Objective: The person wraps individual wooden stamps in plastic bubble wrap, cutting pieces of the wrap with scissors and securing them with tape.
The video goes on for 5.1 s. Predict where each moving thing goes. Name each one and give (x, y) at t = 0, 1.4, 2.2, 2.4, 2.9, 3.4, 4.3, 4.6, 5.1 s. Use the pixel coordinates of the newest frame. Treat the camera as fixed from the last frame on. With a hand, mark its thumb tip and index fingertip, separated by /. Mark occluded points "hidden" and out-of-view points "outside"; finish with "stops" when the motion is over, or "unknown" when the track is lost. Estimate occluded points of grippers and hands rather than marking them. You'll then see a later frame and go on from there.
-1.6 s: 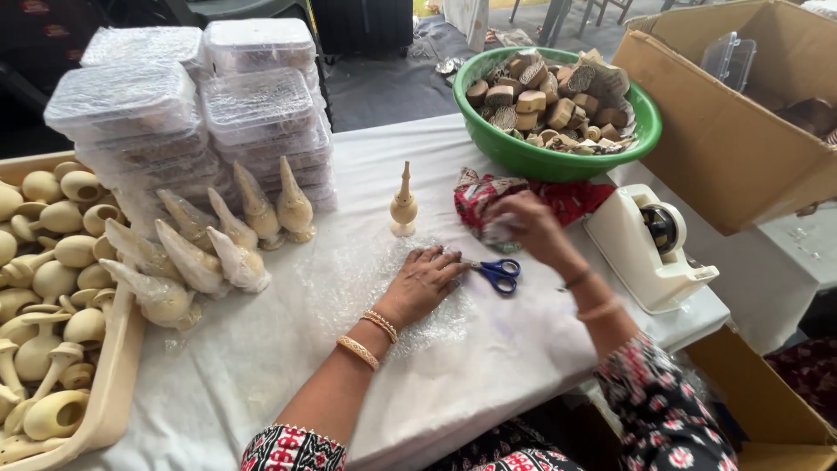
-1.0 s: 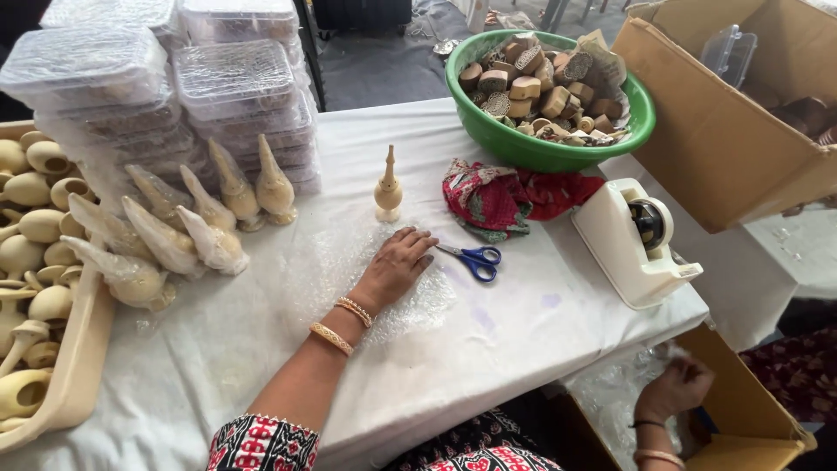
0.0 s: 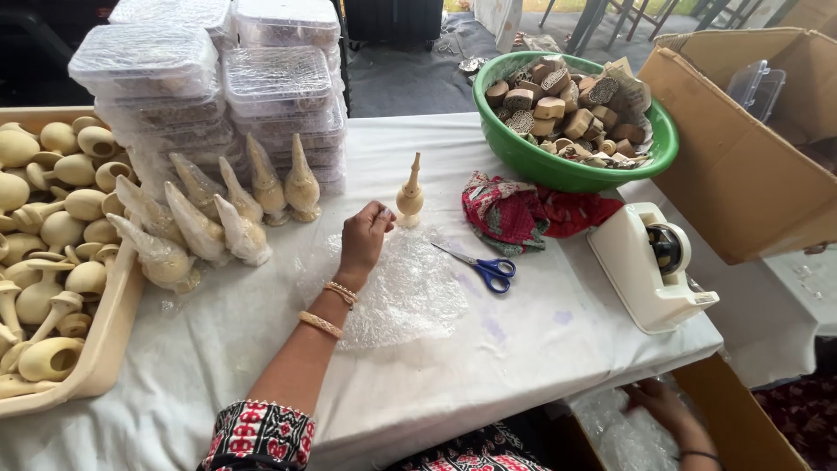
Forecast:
turned wooden ornament with pointed tip: (409, 196) (409, 196) (423, 194) (449, 169) (479, 153) (480, 164) (525, 122) stops
bubble wrap sheet: (387, 288) (389, 281) (392, 276) (386, 271) (398, 260) (429, 259) (418, 220) (404, 213) (410, 226)
blue-handled scissors: (487, 270) (497, 265) (551, 242) stops
left hand: (384, 208)/(391, 214) (405, 247)/(401, 219) (408, 245)/(400, 216) (403, 232)/(384, 208) (426, 260)/(419, 231) (483, 335)/(481, 275) (423, 180)/(423, 173) (388, 147)/(384, 140) (360, 153)/(364, 137)
right hand: (628, 385)/(622, 388) (468, 266)/(470, 246) (419, 188)/(416, 172) (449, 157)/(445, 155) (478, 128)/(476, 133) (467, 148)/(469, 151) (435, 196)/(416, 148) (433, 170)/(421, 171) (435, 166)/(433, 167)

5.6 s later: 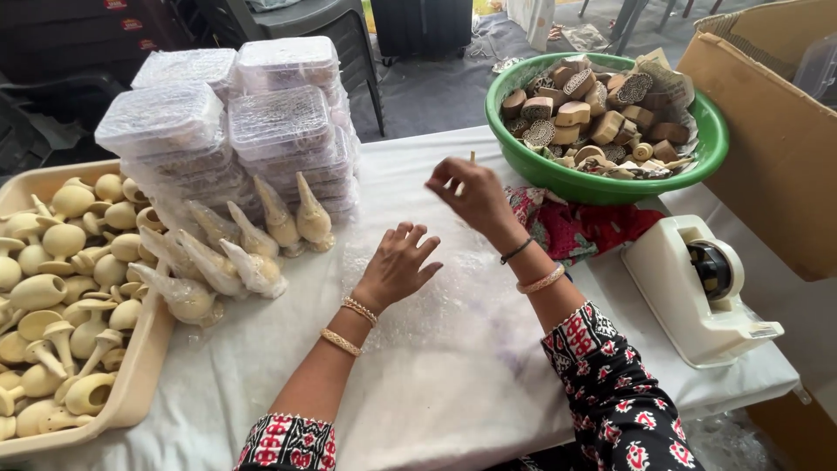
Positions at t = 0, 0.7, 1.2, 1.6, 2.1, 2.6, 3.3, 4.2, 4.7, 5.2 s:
turned wooden ornament with pointed tip: (472, 160) (460, 206) (416, 262) (417, 264) (422, 260) (427, 255) (427, 252) (425, 252) (428, 249) (429, 245)
bubble wrap sheet: (429, 288) (429, 285) (435, 288) (432, 286) (433, 279) (437, 275) (442, 270) stops
left hand: (440, 263)/(437, 239) (389, 256)/(374, 243) (403, 253)/(385, 229) (393, 235)/(383, 210) (403, 220)/(412, 191) (404, 220)/(415, 186) (414, 230)/(434, 198) (415, 218)/(395, 196) (411, 217)/(409, 210) (392, 205)/(394, 190)
right hand: (425, 192)/(433, 185) (461, 192)/(458, 186) (430, 242)/(416, 234) (428, 249)/(418, 244) (425, 244)/(419, 238) (430, 244)/(423, 239) (423, 234)/(417, 223) (417, 237)/(419, 228) stops

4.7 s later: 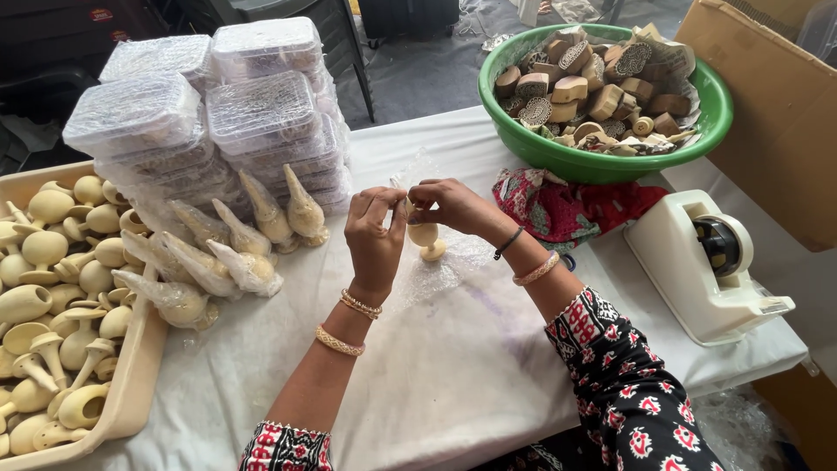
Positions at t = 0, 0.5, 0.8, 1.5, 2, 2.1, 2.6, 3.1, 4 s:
bubble wrap sheet: (439, 250) (439, 248) (437, 244) (441, 246) (441, 239) (442, 239) (441, 237) (443, 233) (446, 233)
left hand: (404, 200)/(401, 193) (384, 189)/(386, 173) (373, 194)/(382, 172) (378, 186)/(381, 169) (412, 212)/(420, 189) (408, 212)/(420, 190) (411, 217)/(422, 198) (413, 215)/(426, 195) (428, 222)/(436, 205)
right hand: (412, 216)/(416, 207) (410, 218)/(410, 210) (417, 215)/(411, 210) (423, 225)/(418, 217) (420, 215)/(416, 201) (425, 216)/(425, 209) (441, 218)/(433, 206) (427, 191)/(423, 171) (426, 183)/(423, 173)

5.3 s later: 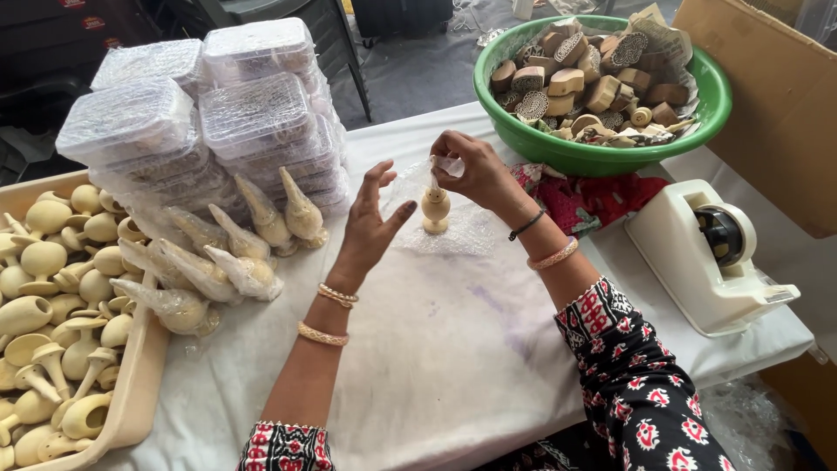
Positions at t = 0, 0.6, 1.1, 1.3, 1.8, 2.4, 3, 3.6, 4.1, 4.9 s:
turned wooden ornament with pointed tip: (435, 203) (434, 204) (434, 204) (435, 205) (433, 204) (431, 203) (429, 204) (428, 205) (429, 200) (430, 185)
left hand: (418, 205)/(394, 161) (419, 168)/(414, 162) (432, 172)/(418, 159) (424, 173)/(418, 159) (425, 174)/(417, 162) (420, 173)/(407, 176) (417, 186)/(414, 178) (418, 195)/(422, 177) (418, 196)/(422, 168) (438, 207)/(438, 193)
right hand: (431, 174)/(437, 157) (426, 179)/(429, 156) (424, 183)/(426, 158) (427, 182)/(427, 156) (425, 176)/(435, 161) (427, 180)/(430, 172) (426, 194)/(423, 180) (431, 198)/(425, 182) (429, 158)/(428, 137) (433, 169)/(429, 156)

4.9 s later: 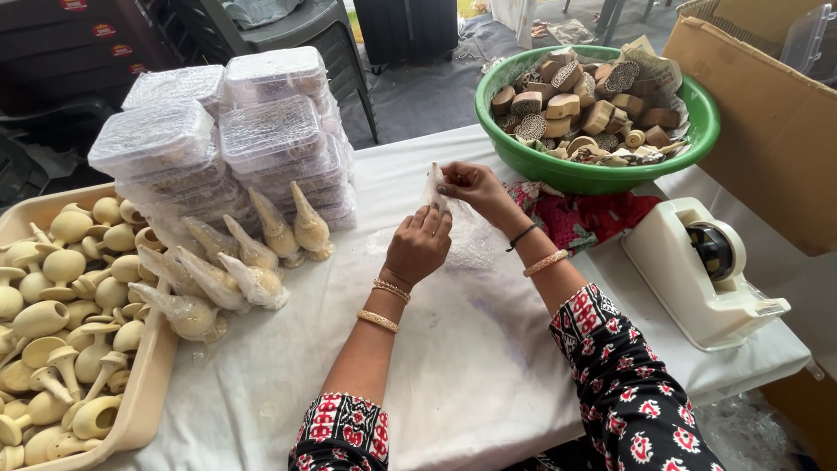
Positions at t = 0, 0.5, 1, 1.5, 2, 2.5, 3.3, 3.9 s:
left hand: (444, 226)/(445, 212) (431, 204)/(421, 193) (441, 210)/(415, 206) (434, 207)/(414, 211) (408, 230)/(402, 213) (430, 195)/(417, 184) (428, 193)/(415, 194) (430, 194)/(418, 195)
right hand: (440, 189)/(436, 177) (436, 196)/(437, 187) (436, 193)/(434, 183) (436, 191)/(438, 185) (429, 197)/(429, 185) (425, 202)/(424, 185) (444, 193)/(444, 189) (438, 191)/(445, 177)

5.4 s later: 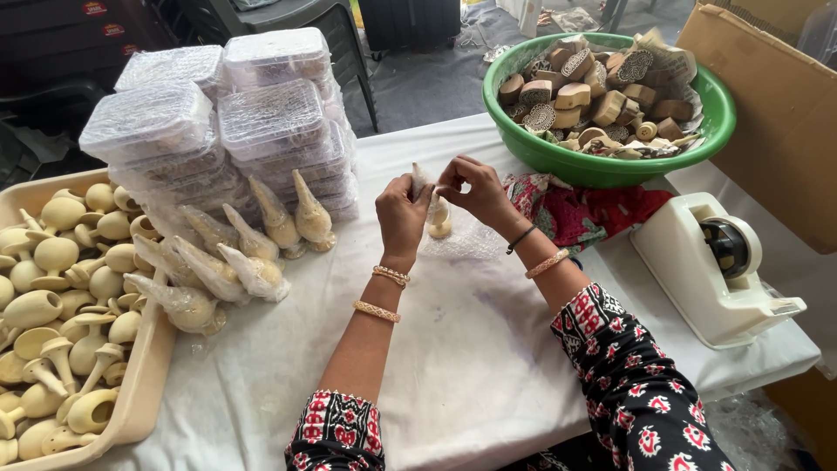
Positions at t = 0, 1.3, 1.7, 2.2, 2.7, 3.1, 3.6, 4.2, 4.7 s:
left hand: (434, 184)/(421, 185) (431, 192)/(423, 177) (429, 183)/(420, 182) (430, 187)/(423, 180) (430, 189)/(415, 177) (417, 190)/(410, 193) (423, 180)/(411, 184) (402, 181)/(395, 180) (415, 177)/(405, 172)
right hand: (434, 191)/(441, 180) (437, 198)/(430, 190) (444, 203)/(430, 196) (449, 179)/(440, 176) (430, 192)/(426, 171) (423, 192)/(423, 180) stops

